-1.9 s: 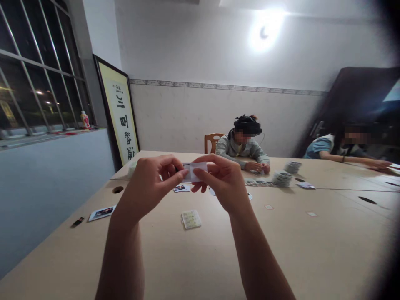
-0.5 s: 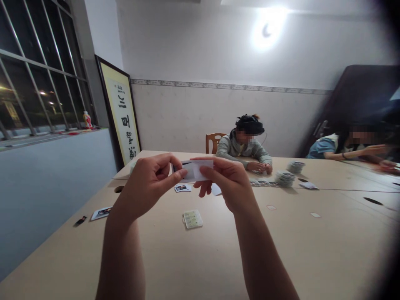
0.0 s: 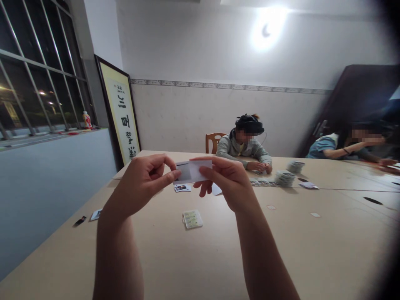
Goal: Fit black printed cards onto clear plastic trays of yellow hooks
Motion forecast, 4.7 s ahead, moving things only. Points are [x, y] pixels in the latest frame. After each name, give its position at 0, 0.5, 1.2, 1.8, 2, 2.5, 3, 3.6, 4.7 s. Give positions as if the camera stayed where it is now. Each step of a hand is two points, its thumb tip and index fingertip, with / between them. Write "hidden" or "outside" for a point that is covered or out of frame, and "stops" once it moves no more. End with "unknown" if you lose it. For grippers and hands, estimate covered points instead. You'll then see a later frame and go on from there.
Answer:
black printed sticker card: [185, 172] [183, 172] [183, 172] [185, 171] [186, 172] [186, 172] [185, 171] [181, 170] [183, 162]
white backing paper: [201, 171] [200, 171] [204, 170] [216, 168] [219, 167] [222, 168] [220, 166] [217, 170] [225, 160]
right hand: [198, 166]/[189, 161] [198, 166]/[191, 161] [204, 164]/[197, 159] [216, 162]/[211, 157] [218, 161]/[214, 157] [219, 164]/[230, 169] [219, 163]/[230, 167] [217, 168]/[226, 169] [222, 155]/[229, 159]

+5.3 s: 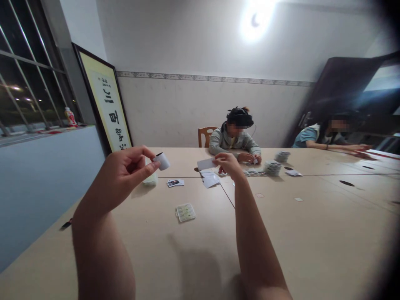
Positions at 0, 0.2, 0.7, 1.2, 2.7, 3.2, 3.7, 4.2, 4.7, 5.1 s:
black printed sticker card: [162, 161] [162, 161] [170, 167] [172, 166] [197, 153] [207, 153] [206, 151] [206, 150] [216, 148] [209, 132]
white backing paper: [206, 164] [209, 174] [209, 175] hidden hidden hidden hidden hidden hidden hidden
clear plastic tray of yellow hooks: [185, 212] [185, 212] [185, 212] [185, 212] [185, 212] [184, 200] [182, 185] [181, 169] [174, 168] [184, 167]
left hand: [158, 163]/[156, 167] [159, 165]/[157, 168] [171, 169]/[167, 172] [176, 168]/[174, 168] [186, 191]/[183, 188] unknown
right hand: [209, 155]/[213, 158] [211, 166]/[212, 166] [205, 152]/[204, 152] [175, 156]/[178, 159] [197, 152]/[200, 145] [204, 144]/[209, 145] [204, 145]/[209, 144] [204, 146]/[215, 149] [215, 142]/[225, 143] [210, 142]/[217, 134]

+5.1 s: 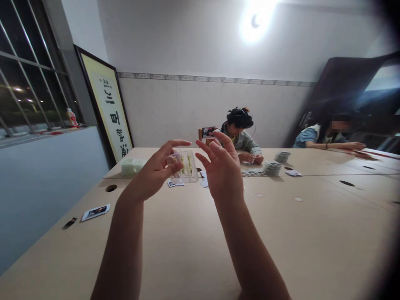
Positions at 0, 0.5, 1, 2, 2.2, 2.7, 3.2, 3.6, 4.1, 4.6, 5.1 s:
black printed sticker card: [209, 133] [208, 140] [204, 140] [208, 139] [211, 139] [229, 144] [251, 146] [263, 151] [264, 156] [281, 157] [286, 160]
clear plastic tray of yellow hooks: [185, 166] [183, 158] [190, 157] [188, 168] [194, 173] [209, 181] [224, 180] [234, 185] [235, 183] [237, 184] [238, 185]
left hand: [188, 162]/[192, 147] [189, 162]/[185, 157] [186, 161]/[180, 164] [191, 159]/[182, 143] [196, 160]/[188, 146] [200, 157]/[199, 151] [217, 183]/[212, 159] [227, 186]/[217, 157] [224, 187]/[226, 156] [224, 195]/[229, 156] [227, 199]/[229, 156]
right hand: [210, 143]/[216, 136] [212, 144]/[214, 138] [198, 156]/[212, 135] [203, 148]/[223, 129] [206, 147]/[222, 130] [242, 145]/[236, 127] [265, 152]/[270, 123] [277, 162]/[292, 135] [275, 173]/[304, 143] [297, 179]/[329, 144] [306, 185]/[336, 145]

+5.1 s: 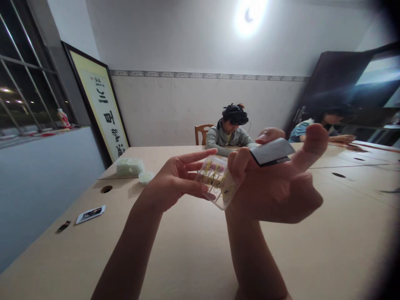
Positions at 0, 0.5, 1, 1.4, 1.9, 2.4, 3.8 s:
black printed sticker card: [272, 152] [269, 153] [273, 150] [272, 152] [271, 149] [274, 149] [282, 156]
left hand: [215, 196]/[219, 152] [217, 193]/[219, 151] [217, 194]/[221, 149] [218, 194]/[214, 159] [212, 178]/[213, 167] [217, 182]/[216, 185] [211, 180]/[213, 182]
right hand: [292, 178]/[322, 135] [289, 172]/[316, 136] [299, 170]/[316, 131] [296, 173]/[322, 135] [293, 160]/[305, 129] [297, 164]/[316, 135] [286, 174]/[336, 143]

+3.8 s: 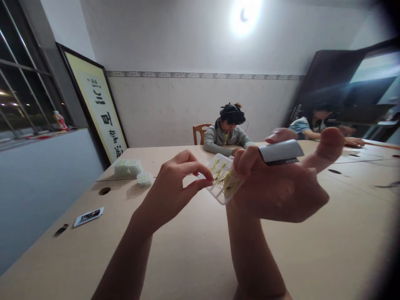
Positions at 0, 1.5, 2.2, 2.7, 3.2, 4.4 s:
black printed sticker card: [281, 152] [281, 162] stops
right hand: [285, 171]/[334, 138] [278, 176]/[346, 155] [278, 178]/[356, 156] [282, 176]/[355, 158] [270, 169]/[354, 146] [282, 182]/[364, 160]

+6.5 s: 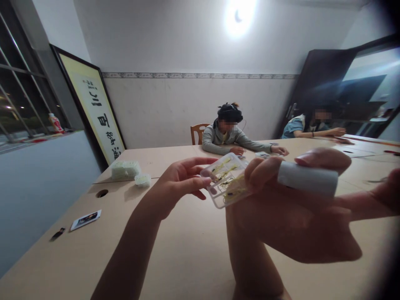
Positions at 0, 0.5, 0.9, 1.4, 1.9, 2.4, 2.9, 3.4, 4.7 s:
black printed sticker card: [308, 179] [307, 181] [307, 184] [309, 180] [306, 181] [307, 184] [301, 181] [301, 179] [291, 161]
clear plastic tray of yellow hooks: [226, 179] [224, 178] [225, 179] [227, 178] [230, 179] [231, 178] [230, 177] [226, 179] [222, 191]
left hand: [216, 182]/[222, 162] [217, 187]/[219, 160] [219, 187]/[217, 163] [212, 171]/[208, 162] [221, 179]/[217, 180] [220, 174]/[218, 180] [217, 175]/[213, 181] [209, 169]/[200, 168] [188, 163]/[175, 152]

